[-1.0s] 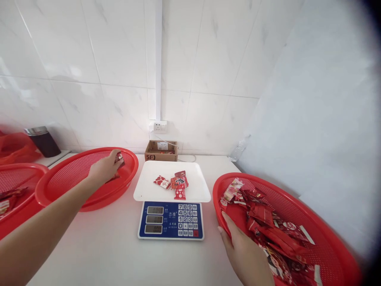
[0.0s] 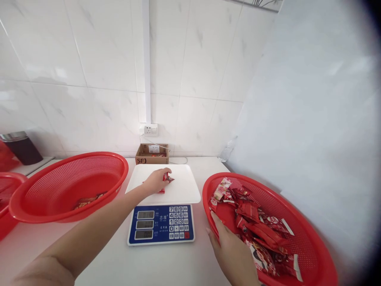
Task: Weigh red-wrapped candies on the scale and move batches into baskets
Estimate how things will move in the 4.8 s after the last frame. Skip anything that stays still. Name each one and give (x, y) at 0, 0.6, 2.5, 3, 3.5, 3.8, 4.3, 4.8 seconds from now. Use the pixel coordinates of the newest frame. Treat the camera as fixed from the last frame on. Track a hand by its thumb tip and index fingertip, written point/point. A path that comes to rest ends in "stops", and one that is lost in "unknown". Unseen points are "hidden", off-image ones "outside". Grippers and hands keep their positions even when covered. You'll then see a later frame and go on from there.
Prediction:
bunch of red candy packets: (166, 181) (155, 182) (94, 191) stops
dark red candy packet: hidden hidden hidden hidden hidden (167, 180) (149, 186) (149, 186)
pink-red candy packet: hidden hidden hidden hidden (232, 180) (179, 170) (160, 177) (160, 177)
small red candy with yellow label: hidden hidden hidden hidden hidden (185, 190) (167, 188) (167, 188)
left hand: (167, 180)/(170, 174) (149, 190)/(160, 187) unknown
right hand: (214, 228)/(212, 214) (213, 228)/(212, 214) (242, 250)/(233, 227) (239, 245)/(229, 230) (223, 190)/(223, 183) (173, 181)/(175, 176) (166, 169)/(169, 166) (169, 172)/(171, 169)

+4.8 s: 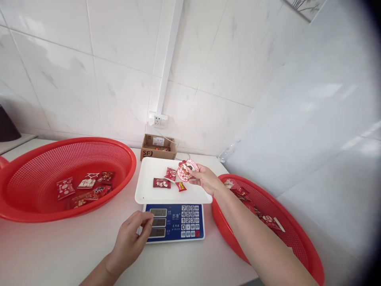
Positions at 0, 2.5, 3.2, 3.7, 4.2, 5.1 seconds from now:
red candy packet with black character: hidden hidden hidden (237, 208) (247, 213) (194, 185)
red candy packet with white ends: hidden hidden hidden (231, 200) (238, 195) (175, 186)
right hand: (187, 171)/(187, 167) (239, 232)/(225, 215) unknown

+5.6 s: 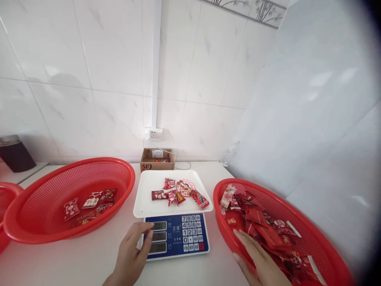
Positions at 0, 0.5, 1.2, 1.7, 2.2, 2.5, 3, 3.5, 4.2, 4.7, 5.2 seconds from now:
red candy packet with black character: (199, 199) (199, 199) (204, 202) (190, 199) stops
red candy packet with white ends: (172, 197) hidden hidden (179, 203) (176, 202) (176, 202) (176, 202) (178, 203) (176, 200) (178, 207) (181, 212)
left hand: (150, 232)/(153, 227) (181, 210)/(176, 192) (217, 217)/(210, 196) (180, 211)/(178, 199) (139, 216)/(137, 204) (143, 217)/(141, 207) (182, 203)/(182, 195) (176, 204)/(180, 204) (177, 205)/(178, 202) (180, 219)/(182, 205) (175, 215)/(182, 207)
right hand: (236, 252)/(232, 232) (248, 259)/(233, 240) (240, 262)/(231, 241) (239, 264)/(231, 243) (251, 259)/(241, 242) (252, 254)/(244, 238) (251, 256)/(244, 240) (250, 258)/(244, 239) (249, 257)/(243, 239) (249, 257)/(242, 239) (247, 258)/(245, 236)

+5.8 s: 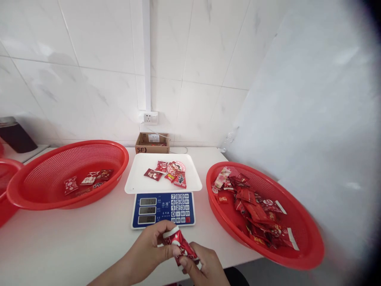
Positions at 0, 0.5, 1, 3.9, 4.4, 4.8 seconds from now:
red candy packet with white ends: (182, 247) (170, 276) outside (236, 216) stops
left hand: (184, 249)/(180, 238) outside/(164, 283) outside (178, 188)/(180, 175) (178, 181)/(178, 171) (145, 182)/(146, 169)
right hand: (180, 254)/(179, 265) outside outside unknown

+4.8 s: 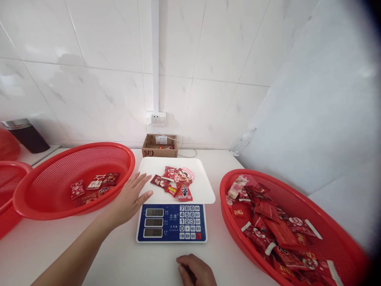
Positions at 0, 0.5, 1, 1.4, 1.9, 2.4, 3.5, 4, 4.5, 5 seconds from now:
red plastic basket with label: (75, 180) (75, 180) (75, 180) (75, 180) (75, 180) (75, 180) (78, 159) (78, 159) (78, 159) (46, 169)
red plastic basket: (8, 191) (8, 191) (8, 191) (8, 191) (8, 191) (8, 191) (8, 191) (18, 217) (29, 248) (64, 191)
left hand: (151, 192)/(152, 177) (161, 199)/(161, 184) (162, 199)/(165, 185) (137, 202)/(139, 198) (145, 209)/(149, 207) (137, 212)/(141, 208) (76, 181)/(80, 177) unknown

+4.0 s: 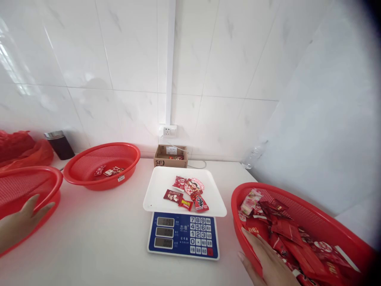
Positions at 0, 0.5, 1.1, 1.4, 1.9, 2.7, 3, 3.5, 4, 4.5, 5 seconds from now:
red plastic basket with label: (102, 165) (102, 165) (77, 173) (58, 177) (20, 185) (26, 194) stops
red plastic basket: (53, 215) (60, 241) (90, 193) stops
dark red candy packet: (173, 196) (173, 196) (173, 196) (173, 196) (173, 196) (177, 197) (158, 186) (113, 192) stops
pink-red candy packet: (179, 183) (179, 183) (179, 183) (179, 183) (179, 183) (179, 183) (179, 183) (179, 183) (166, 174) (128, 189) (128, 189)
small red candy with yellow label: (186, 204) (186, 204) (186, 204) (186, 204) (186, 204) (186, 204) (186, 204) (186, 204) (186, 204) (187, 204) (158, 188)
right hand: (243, 253)/(241, 232) (245, 251)/(243, 233) (244, 250)/(244, 234) (245, 250)/(245, 235) (244, 250)/(246, 235) (237, 229)/(238, 211) (237, 230)/(237, 211) stops

